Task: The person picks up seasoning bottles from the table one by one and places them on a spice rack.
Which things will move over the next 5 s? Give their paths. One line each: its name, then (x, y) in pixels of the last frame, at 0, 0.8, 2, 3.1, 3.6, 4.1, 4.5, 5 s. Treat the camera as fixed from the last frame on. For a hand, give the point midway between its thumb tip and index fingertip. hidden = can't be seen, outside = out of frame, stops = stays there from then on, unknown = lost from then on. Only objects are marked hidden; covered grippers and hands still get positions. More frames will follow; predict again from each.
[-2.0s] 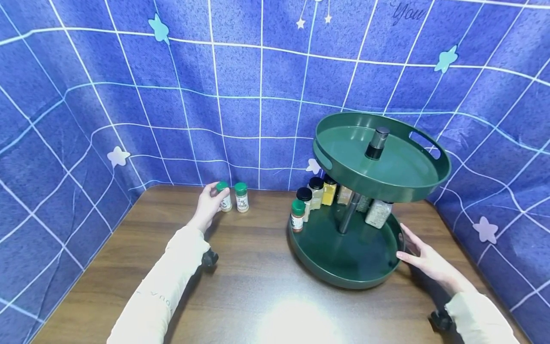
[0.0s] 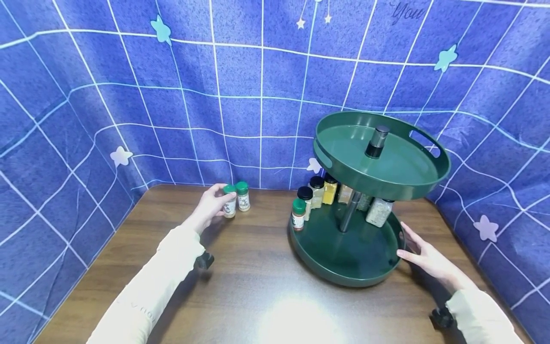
green-capped seasoning bottle with white label: (229, 202) (246, 203) (277, 207) (300, 216) (303, 219) (302, 223) (301, 225) (301, 228)
left hand: (227, 190) (243, 192) (277, 198) (300, 207) (303, 212) (302, 217) (301, 219) (298, 221)

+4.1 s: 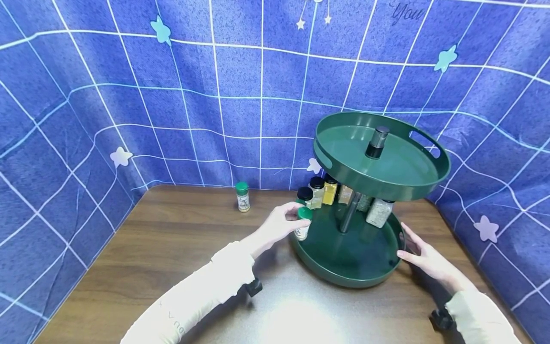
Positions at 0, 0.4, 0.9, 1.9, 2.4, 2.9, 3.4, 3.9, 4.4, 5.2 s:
left hand: (302, 217) (301, 219) (298, 221) (296, 220) (286, 205) (271, 186) (252, 172) (236, 170) (232, 175) (237, 185)

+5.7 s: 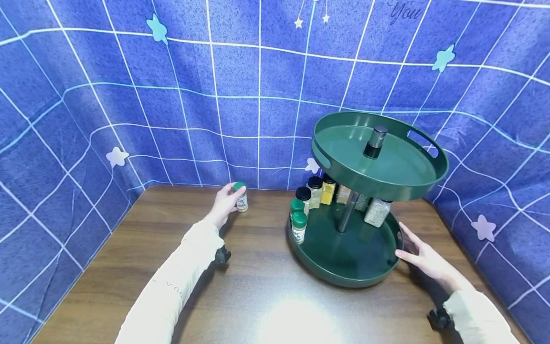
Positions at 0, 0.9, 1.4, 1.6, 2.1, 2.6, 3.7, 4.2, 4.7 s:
green-capped seasoning bottle with white label: (242, 197) (240, 199) (241, 202) (243, 203) (249, 207) (252, 211) (272, 221) (285, 224) (300, 230)
left hand: (237, 186) (237, 187) (240, 190) (242, 191) (248, 196) (252, 199) (272, 209) (286, 212) (303, 219)

